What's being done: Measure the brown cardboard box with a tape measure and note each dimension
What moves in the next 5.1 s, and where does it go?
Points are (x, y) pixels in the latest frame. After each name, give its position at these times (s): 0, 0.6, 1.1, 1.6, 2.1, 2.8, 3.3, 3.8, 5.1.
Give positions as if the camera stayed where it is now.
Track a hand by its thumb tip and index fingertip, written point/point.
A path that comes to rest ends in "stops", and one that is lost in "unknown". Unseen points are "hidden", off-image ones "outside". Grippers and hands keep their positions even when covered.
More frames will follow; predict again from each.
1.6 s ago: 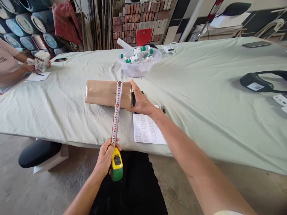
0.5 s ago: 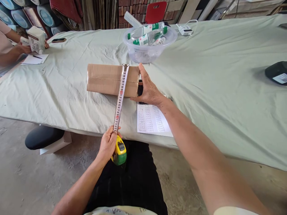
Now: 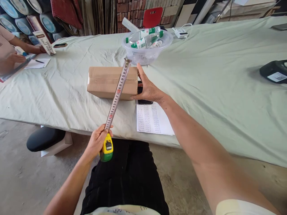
brown cardboard box: (112, 82) (112, 93) (114, 92) (120, 93) (121, 92) (118, 88) (116, 91) (116, 90) (107, 84)
yellow and green tape measure: (107, 148) (68, 137) (64, 129) (67, 123) (67, 120) (74, 141) (106, 156) (115, 158) (122, 135)
left hand: (110, 129)/(113, 127) (82, 124)/(88, 110) (78, 115)/(86, 105) (80, 113)/(89, 107) (80, 110)/(89, 106) (88, 122)/(93, 117) (111, 134)/(115, 130) (116, 139)/(119, 139) (120, 119)/(120, 115)
right hand: (129, 100)/(135, 63) (136, 105)/(133, 72) (136, 105)/(132, 73) (135, 107)/(130, 75) (135, 107)/(131, 75) (138, 82)/(134, 82) (138, 85)/(133, 83) (137, 84)/(133, 81) (145, 88)/(144, 78)

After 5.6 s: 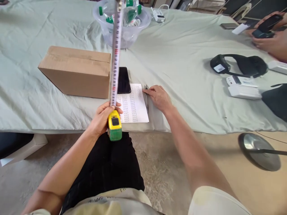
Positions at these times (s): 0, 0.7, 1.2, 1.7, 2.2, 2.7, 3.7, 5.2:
yellow and green tape measure: (115, 125) (131, 119) (127, 119) stops
black and clear pen: (147, 100) (174, 91) (164, 100) (162, 99) (161, 100) (161, 98) (161, 99) (164, 99)
left hand: (117, 106)/(120, 106) (135, 106)/(137, 104) (135, 107)/(139, 102) (136, 105)/(140, 99) stops
right hand: (149, 93)/(142, 93) (158, 87)/(161, 86) (147, 94)/(150, 93) (146, 96)/(146, 98) (145, 97)/(146, 98) (145, 96)/(146, 98) (146, 97)/(146, 99) (148, 97)/(148, 99)

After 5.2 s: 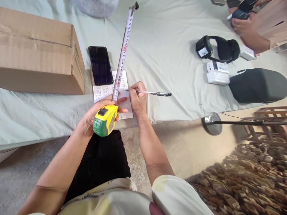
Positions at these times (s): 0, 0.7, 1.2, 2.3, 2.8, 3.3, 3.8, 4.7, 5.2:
brown cardboard box: (39, 53) (39, 53) (39, 53) (39, 53) (39, 53) (39, 53) (39, 53) (39, 53) (16, 66)
yellow and green tape measure: (105, 121) (105, 121) (106, 120) (106, 121) (105, 121) (105, 124) (105, 125) (81, 173) (39, 202)
black and clear pen: (148, 93) (148, 92) (148, 92) (149, 94) (132, 91) (126, 94) (129, 83) (125, 88) (122, 92)
left hand: (117, 103)/(122, 94) (117, 103)/(123, 94) (118, 104)/(123, 93) (117, 104)/(122, 94) (118, 104)/(122, 92) (117, 106)/(122, 104) (118, 108)/(124, 102) (94, 152)/(99, 151) (47, 162)/(56, 155)
right hand: (131, 89)/(131, 92) (132, 90)/(132, 93) (132, 89)/(132, 92) (137, 84)/(136, 83) (134, 83)/(131, 75) (127, 85)/(125, 83) (130, 87)/(129, 81) (103, 87)/(122, 48) (59, 96)/(64, 14)

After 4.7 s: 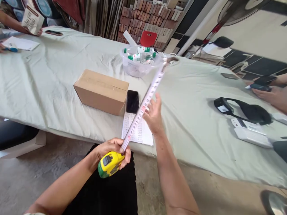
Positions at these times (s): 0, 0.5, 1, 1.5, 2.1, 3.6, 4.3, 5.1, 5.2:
brown cardboard box: (102, 92) (102, 91) (106, 95) (106, 92) (107, 91) (106, 97) stops
yellow and green tape measure: (110, 164) (80, 172) (93, 171) (97, 164) (98, 161) (45, 119) (46, 115) (47, 109) (48, 108)
left hand: (123, 152)/(127, 154) (93, 146)/(97, 145) (100, 145)/(103, 145) (101, 144)/(103, 141) (100, 143)/(104, 143) (67, 109)/(74, 97) (67, 105)/(75, 97) (68, 100)/(76, 96) (68, 99)/(77, 96)
right hand: (140, 111)/(154, 94) (114, 109)/(131, 78) (116, 114)/(133, 87) (116, 113)/(132, 85) (116, 114)/(131, 83) (127, 117)/(128, 95) (126, 112)/(127, 95) (123, 113)/(127, 96) (123, 113)/(127, 95)

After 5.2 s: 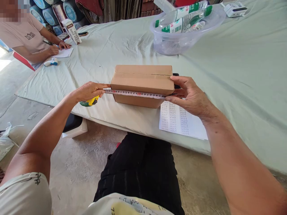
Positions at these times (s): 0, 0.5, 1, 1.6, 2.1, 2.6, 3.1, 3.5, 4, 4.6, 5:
brown cardboard box: (142, 85) (140, 84) (136, 82) (133, 74) (134, 69) (135, 68) (134, 68) (134, 67) (130, 73) stops
yellow and green tape measure: (90, 101) (91, 100) (99, 121) (128, 129) (133, 126) (139, 127) (141, 126) (141, 125) (137, 130) (140, 132) (191, 133)
black and clear pen: (212, 97) (212, 97) (212, 97) (212, 97) (212, 97) (212, 97) (212, 97) (212, 97) (212, 97) (212, 97) (221, 111)
left hand: (103, 91)/(110, 89) (104, 92)/(110, 91) (109, 108)/(111, 109) (133, 108)/(131, 107) (136, 107)/(135, 108) (139, 108)/(142, 109) (141, 108)/(142, 108) (142, 107)/(143, 108) (139, 110)/(137, 111) (146, 111)/(147, 110) (195, 114)/(199, 112)
right hand: (164, 100)/(167, 78) (162, 104)/(167, 77) (155, 102)/(165, 69) (159, 61)/(161, 54) (157, 55)/(161, 51) (157, 55)/(161, 51) (157, 52)/(162, 51) (156, 53)/(160, 50) (154, 65)/(161, 55) (214, 94)/(200, 89) (226, 110)/(211, 109)

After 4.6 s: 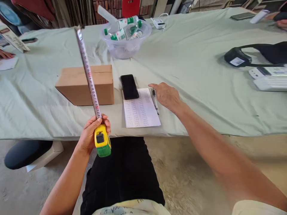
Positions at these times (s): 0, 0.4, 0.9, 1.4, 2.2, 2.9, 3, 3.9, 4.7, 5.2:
yellow and green tape measure: (102, 141) (147, 126) (140, 128) stops
black and clear pen: (155, 102) (161, 103) (183, 89) (169, 106) (171, 104) (172, 103) (170, 104) (171, 103) (171, 104) (176, 104)
left hand: (104, 118)/(106, 117) (146, 109)/(148, 106) (146, 112)/(149, 108) stops
right hand: (156, 90)/(148, 87) (166, 100)/(159, 101) (167, 94)/(167, 93) (156, 100)/(160, 102) (153, 104)/(152, 105) (153, 104)/(153, 105) (153, 104)/(152, 105) (154, 104)/(153, 105) (155, 104)/(154, 105) (157, 104)/(156, 104)

